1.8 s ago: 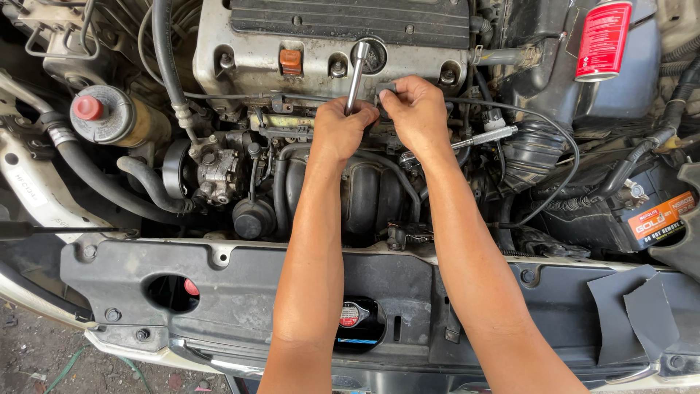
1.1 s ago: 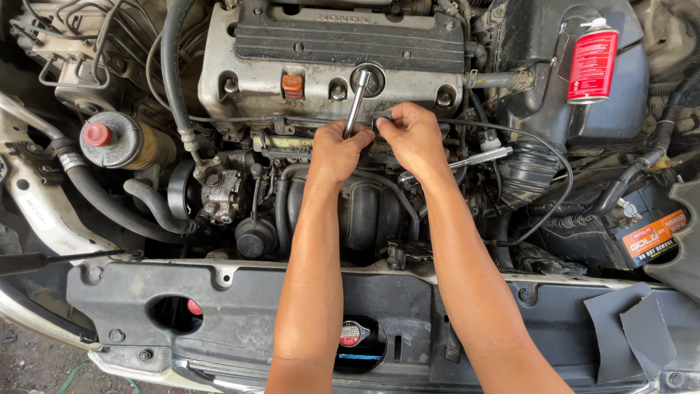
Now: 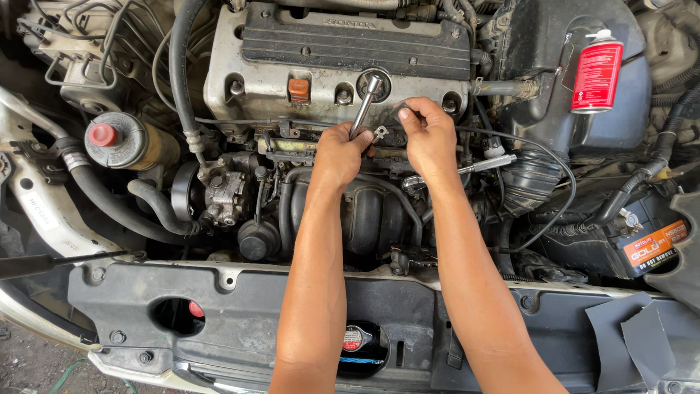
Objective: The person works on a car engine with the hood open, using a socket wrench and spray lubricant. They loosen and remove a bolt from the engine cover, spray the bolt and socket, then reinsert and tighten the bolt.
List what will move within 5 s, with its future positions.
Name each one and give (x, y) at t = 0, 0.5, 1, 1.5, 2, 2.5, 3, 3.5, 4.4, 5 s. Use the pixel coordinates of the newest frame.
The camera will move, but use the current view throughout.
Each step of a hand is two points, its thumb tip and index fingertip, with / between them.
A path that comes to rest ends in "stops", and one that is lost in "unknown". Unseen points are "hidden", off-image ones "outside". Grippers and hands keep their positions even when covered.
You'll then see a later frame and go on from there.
chrome socket extension bar: (361, 115) (341, 120) (337, 116) (349, 114) (348, 111) (348, 112) (342, 109) (347, 113) (342, 113) (341, 113)
small dark sandpaper piece: (402, 112) (380, 122) (377, 123) (385, 124) (381, 123) (376, 126) stops
small flat metal tab: (381, 132) (368, 124) (366, 117) (364, 120) (361, 117) (361, 120) stops
left hand: (369, 134)/(371, 139) (363, 129)/(366, 127) (369, 125)/(362, 118) (371, 128)/(370, 108) (370, 126)/(367, 110) (369, 129)/(366, 112) (370, 129)/(366, 114) (372, 132)/(367, 119) (369, 133)/(364, 120) (368, 131)/(361, 119)
right hand: (401, 111)/(397, 107) (379, 124)/(383, 116) (377, 133)/(373, 118) (385, 132)/(389, 125) (385, 128)/(384, 120) (380, 133)/(379, 122) (382, 134)/(378, 123) stops

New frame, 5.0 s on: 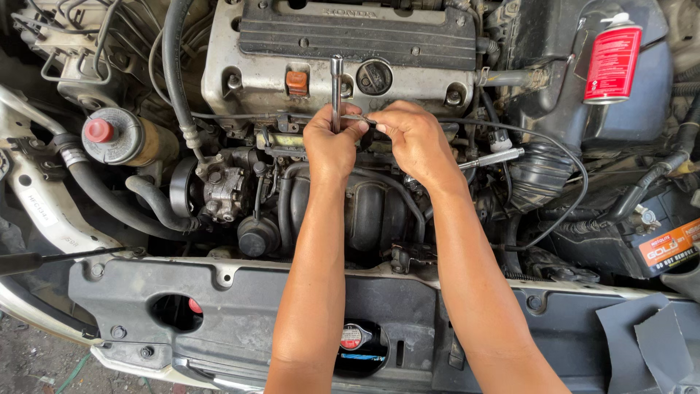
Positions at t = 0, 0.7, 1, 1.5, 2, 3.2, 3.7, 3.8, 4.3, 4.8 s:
chrome socket extension bar: (336, 106) (341, 106) (344, 104) (351, 102) (355, 111) (341, 105) (347, 99) stops
left hand: (364, 125)/(357, 113) (367, 124)/(361, 104) (370, 123)/(364, 117) (378, 123)/(366, 117) (378, 134)/(368, 121) (366, 109)/(363, 107) stops
right hand: (382, 125)/(370, 117) (383, 120)/(376, 111) (384, 122)/(388, 105) (384, 125)/(379, 108) (391, 127)/(390, 117) (488, 367)/(491, 354) (507, 390)/(510, 381) (510, 390)/(512, 383) (525, 393)/(525, 389) (554, 389)/(552, 390)

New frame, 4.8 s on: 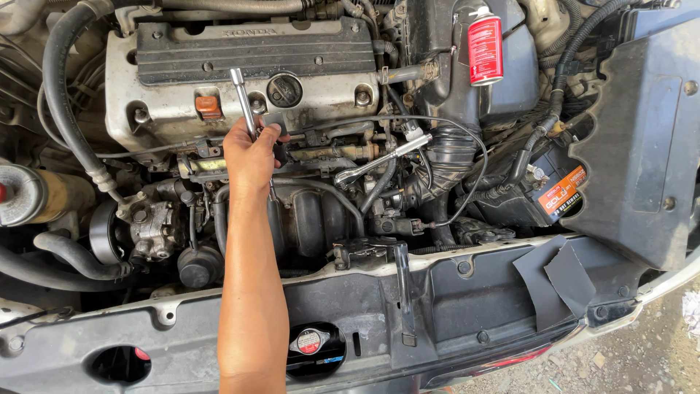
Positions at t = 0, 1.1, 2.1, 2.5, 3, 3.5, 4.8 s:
chrome socket extension bar: (249, 118) (241, 116) (244, 112) (231, 107) (258, 110) (245, 114) (239, 114)
small dark sandpaper piece: (273, 121) (267, 123) (267, 117) (264, 115) (275, 115) hidden (454, 58)
red spray can: (486, 49) (486, 49) (486, 49) (486, 49) (486, 49) (486, 49) (313, 148)
small metal bolt: hidden (303, 110) (291, 111) (288, 109) (287, 116) (279, 113) (255, 119)
left hand: (275, 126)/(268, 125) (265, 126)/(262, 132) (269, 120)/(266, 126) (266, 115)/(256, 114) (282, 121)/(286, 117) (279, 118)/(273, 109) (264, 127)/(248, 116)
right hand: (497, 339)/(496, 340) (315, 115)/(296, 92) (296, 119)/(291, 99) (296, 117)/(298, 94) (294, 123)/(293, 110) (352, 89)/(354, 59) (287, 159)/(287, 124)

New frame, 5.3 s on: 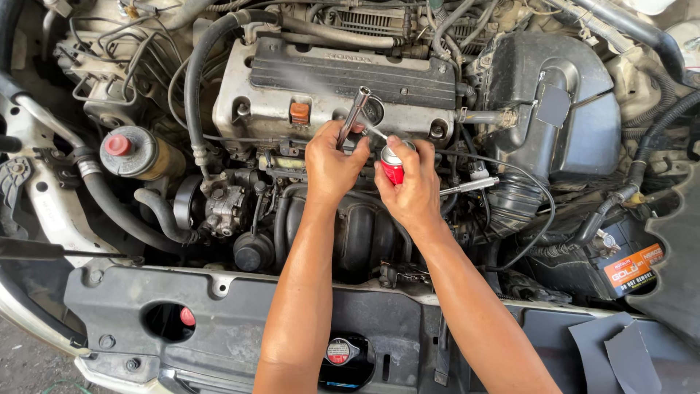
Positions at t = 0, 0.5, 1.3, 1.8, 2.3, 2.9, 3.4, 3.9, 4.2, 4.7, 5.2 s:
red spray can: (395, 164) (394, 165) (388, 169) (395, 165) (393, 165) (396, 164) (392, 167) (389, 171) (389, 170) (451, 150) (585, 85)
right hand: (375, 168)/(392, 139) (376, 166)/(394, 138) (372, 171)/(386, 142) (378, 168)/(395, 137) (376, 169)/(392, 138) (380, 166)/(397, 135) (378, 167)/(395, 137) (376, 170)/(391, 140) (377, 169)/(392, 138) (449, 145)/(498, 114) (570, 71)/(631, 41)

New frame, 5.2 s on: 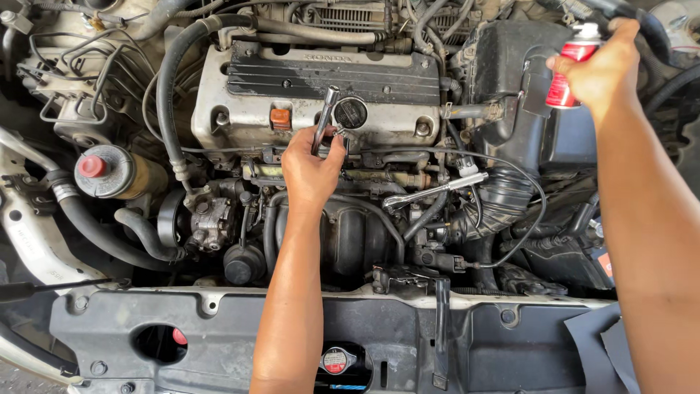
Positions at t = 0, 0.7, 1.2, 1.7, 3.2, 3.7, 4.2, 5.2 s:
chrome socket extension bar: (323, 125) (320, 122) (335, 133) (346, 146) (356, 196) (355, 193) stops
small dark sandpaper piece: (537, 93) (432, 103) (364, 147) (372, 155) hidden hidden hidden hidden
red spray can: (572, 71) (562, 83) stops
small metal bolt: (339, 132) (340, 132) (359, 146) (366, 159) hidden hidden hidden hidden
left hand: (339, 138)/(330, 131) (339, 136)/(340, 133) (355, 148)/(357, 143) (362, 163)/(357, 158) (364, 173)/(366, 178) stops
right hand: (553, 62)/(614, 27) (436, 114)/(438, 95) (366, 153)/(363, 136) (377, 156)/(375, 148) (377, 168)/(374, 173) (380, 162)/(381, 170) (377, 166)/(374, 172) (374, 167)/(374, 175)

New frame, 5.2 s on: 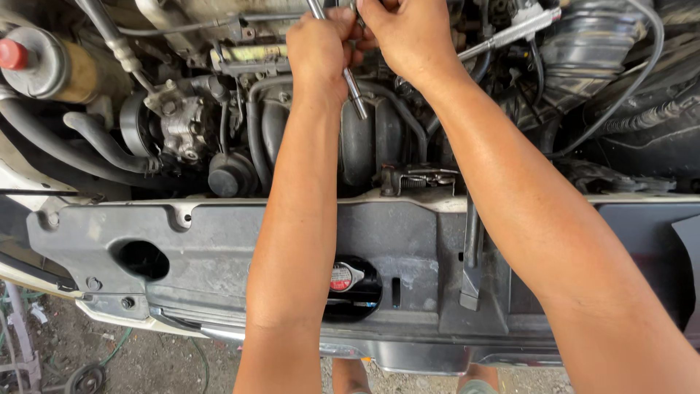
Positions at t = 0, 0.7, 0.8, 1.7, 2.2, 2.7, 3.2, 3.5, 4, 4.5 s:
chrome socket extension bar: (337, 49) (340, 43) (334, 46) (316, 8) (322, 2) outside outside outside outside outside
left hand: (347, 14)/(354, 16) (348, 7)/(356, 11) (347, 6)/(355, 12) outside outside outside outside outside outside outside
right hand: outside/(364, 9) outside outside/(365, 5) outside outside outside outside outside outside outside

